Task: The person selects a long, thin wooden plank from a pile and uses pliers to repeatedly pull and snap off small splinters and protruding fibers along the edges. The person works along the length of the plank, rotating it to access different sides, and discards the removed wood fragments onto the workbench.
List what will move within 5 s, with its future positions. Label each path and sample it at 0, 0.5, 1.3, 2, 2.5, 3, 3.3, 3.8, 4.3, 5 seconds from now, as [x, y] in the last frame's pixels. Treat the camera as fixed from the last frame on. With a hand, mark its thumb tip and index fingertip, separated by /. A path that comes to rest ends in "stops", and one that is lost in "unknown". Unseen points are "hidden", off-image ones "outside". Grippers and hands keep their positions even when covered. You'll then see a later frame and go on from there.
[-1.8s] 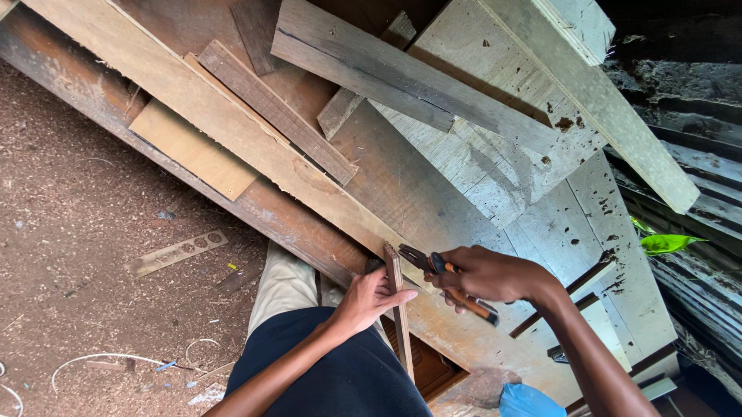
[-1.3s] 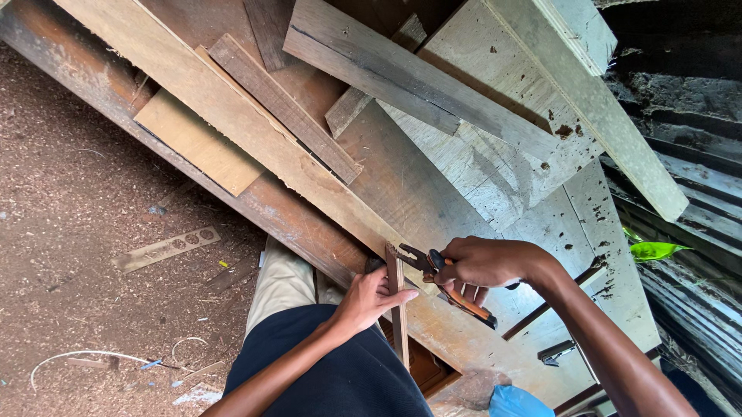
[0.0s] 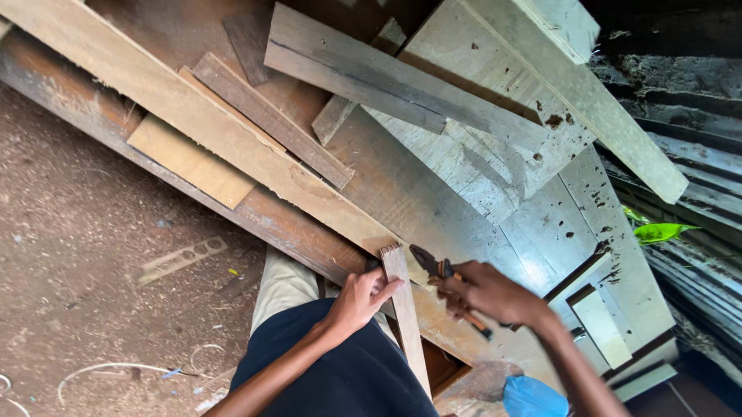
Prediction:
long thin reddish wooden plank: [409, 330] [451, 367] [428, 340] [426, 354] [416, 340] [442, 362] [462, 389] [458, 382] [455, 379] [448, 380]
orange and black pliers: [448, 285] [397, 274] [411, 268] [404, 264] [392, 274] [384, 287] [400, 275] [404, 260] stops
left hand: [399, 285]/[392, 284] [381, 252]/[372, 256] [389, 256]/[380, 260] [379, 253]/[375, 257] [375, 259]/[370, 262] [367, 245]/[356, 242] [402, 224]/[400, 217] [393, 221]/[385, 213] [384, 220]/[378, 211] [385, 224]/[380, 215]
right hand: [440, 278]/[440, 297] [396, 275]/[387, 280] [410, 264]/[399, 276] [404, 264]/[394, 281] [386, 282]/[384, 289] [378, 298]/[361, 278] [391, 265]/[383, 269] [395, 252]/[390, 257] [402, 251]/[395, 252] [402, 250]/[393, 250]

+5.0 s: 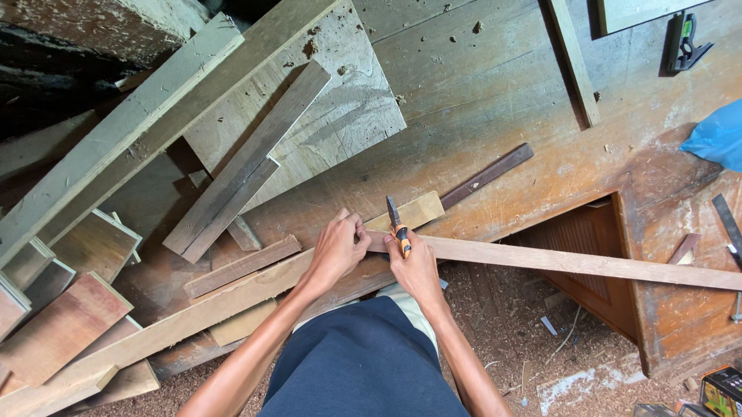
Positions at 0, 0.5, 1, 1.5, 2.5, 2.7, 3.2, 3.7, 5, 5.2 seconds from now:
long thin reddish wooden plank: [568, 263] [563, 257] [555, 261] [552, 257] [544, 256] [545, 257] [549, 247] [549, 250] [544, 254] [543, 255]
orange and black pliers: [401, 234] [401, 259] [363, 274] [368, 268] [367, 265] [368, 265] [367, 260] [365, 261] [371, 261] [371, 259]
left hand: [365, 235]/[357, 234] [366, 260]/[361, 223] [356, 253]/[362, 228] [357, 252]/[363, 225] stops
right hand: [390, 237]/[395, 237] [393, 260]/[395, 261] [368, 273]/[354, 269] [370, 265]/[360, 266] [353, 275]/[367, 280] [354, 272]/[383, 269] [352, 270]/[376, 264] [361, 281]/[371, 267] [363, 272]/[381, 266] [362, 266]/[380, 263]

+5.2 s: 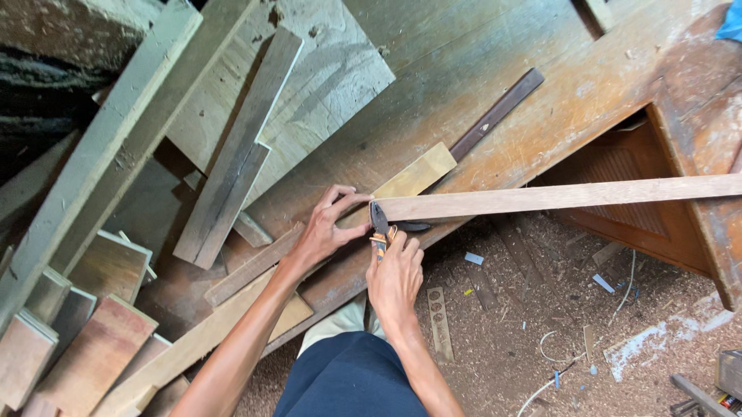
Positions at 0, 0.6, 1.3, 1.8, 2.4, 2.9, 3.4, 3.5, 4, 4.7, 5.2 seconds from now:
long thin reddish wooden plank: [568, 197] [582, 187] [572, 186] [564, 182] [696, 164] outside outside outside outside [699, 179] [629, 194]
orange and black pliers: [383, 236] [372, 237] [376, 243] [389, 237] [457, 226] [663, 210] [728, 213] [729, 214] outside [561, 226] [475, 198]
left hand: [367, 228]/[367, 197] [362, 229]/[362, 200] [363, 228]/[364, 199] [362, 221]/[363, 192] [410, 215]/[403, 175] [617, 205]/[625, 166] [628, 198]/[631, 166] [629, 198]/[629, 169] [632, 200]/[632, 172] [495, 208]/[487, 197] [385, 213]/[387, 204]
right hand: [375, 245]/[393, 239] [368, 246]/[381, 242] [368, 243]/[372, 246] [376, 240]/[382, 249] [442, 225]/[449, 241] [657, 204]/[642, 216] [734, 198]/[718, 204] [740, 200]/[718, 199] outside/[730, 188] [554, 231]/[533, 223] [459, 200]/[458, 207]

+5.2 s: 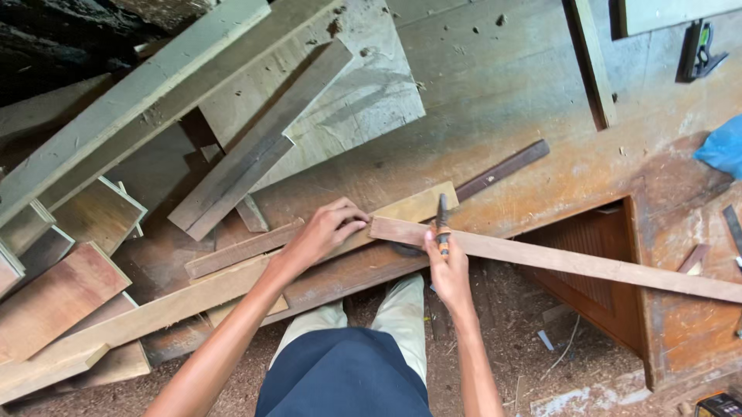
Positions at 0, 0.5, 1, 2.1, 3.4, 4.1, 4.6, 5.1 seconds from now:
long thin reddish wooden plank: [568, 262] [571, 261] [577, 261] [588, 259] stops
orange and black pliers: [443, 233] [437, 230] [437, 222] [433, 219] [382, 264] [401, 255] [398, 258] [379, 263]
left hand: [362, 226]/[366, 219] [360, 229]/[364, 219] [362, 231]/[364, 220] [375, 221]/[368, 215] [370, 237]/[378, 209] stops
right hand: [429, 232]/[427, 238] [423, 229]/[424, 239] [425, 222]/[426, 234] [424, 218]/[428, 228] [371, 262]/[365, 266] [390, 246]/[389, 271] [393, 258]/[388, 277] [374, 260]/[360, 275]

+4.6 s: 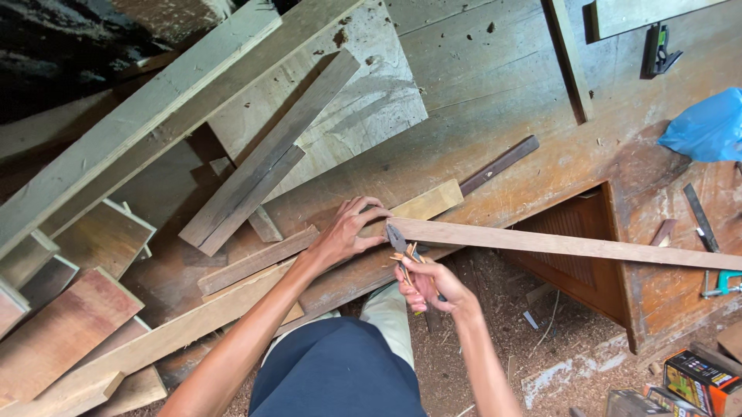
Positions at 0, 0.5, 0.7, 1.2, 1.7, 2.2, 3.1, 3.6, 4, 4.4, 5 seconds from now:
long thin reddish wooden plank: [574, 246] [580, 247] [578, 250] [571, 247] [571, 246] [571, 246] [571, 247] [569, 243] [562, 242] [575, 236] [671, 251]
orange and black pliers: [409, 259] [390, 266] [383, 264] [381, 263] [387, 263] [387, 261] [390, 260] [385, 254] [390, 254] [413, 256] [566, 254]
left hand: [383, 242]/[387, 216] [381, 242]/[388, 216] [380, 241]/[390, 216] [377, 239]/[389, 215] [380, 239]/[387, 214] [377, 238]/[386, 213] [376, 239]/[385, 214] [378, 242]/[385, 211] [380, 240]/[385, 211] [381, 237]/[384, 208] [530, 260]/[537, 232]
right hand: [404, 260]/[401, 279] [386, 264]/[372, 279] [378, 261]/[362, 273] [379, 258]/[365, 271] [392, 259]/[377, 275] [386, 260]/[377, 262] [375, 272]/[399, 259] [379, 260]/[393, 261] [384, 254]/[384, 259] [400, 257]/[399, 266] [560, 249]/[552, 259]

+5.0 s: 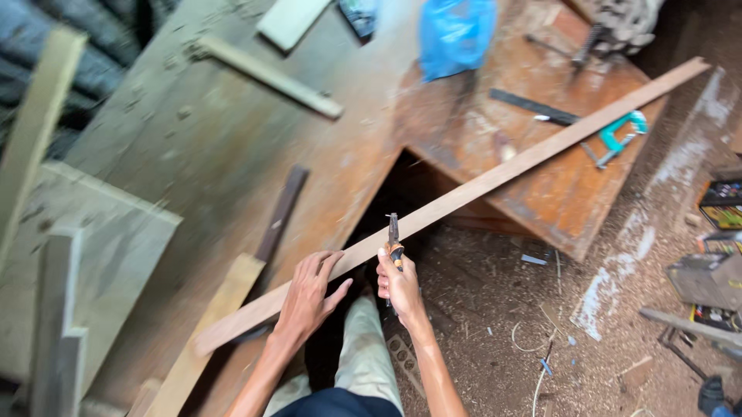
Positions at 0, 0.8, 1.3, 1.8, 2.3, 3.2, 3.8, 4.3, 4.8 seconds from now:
long thin reddish wooden plank: [481, 184] [521, 165] [483, 184] [365, 248] [337, 281] [358, 266] [368, 255] [340, 273] [336, 281]
orange and black pliers: [394, 249] [536, 199] [416, 239] [264, 312] [240, 321] [233, 319] [228, 319] [234, 347] [207, 400]
left hand: [349, 284]/[338, 253] [438, 221]/[435, 197] [390, 233]/[388, 216] [201, 339]/[199, 330] [182, 368]/[182, 358] [215, 355]/[206, 342] [225, 335]/[221, 338] [193, 369]/[179, 338] [190, 369]/[182, 340]
right hand: [383, 249]/[385, 262] [540, 189]/[518, 182] [409, 244]/[397, 251] [247, 321]/[254, 323] [222, 330]/[239, 327] [219, 327]/[239, 320] [216, 328]/[236, 325] [217, 357]/[230, 346] [193, 400]/[197, 401]

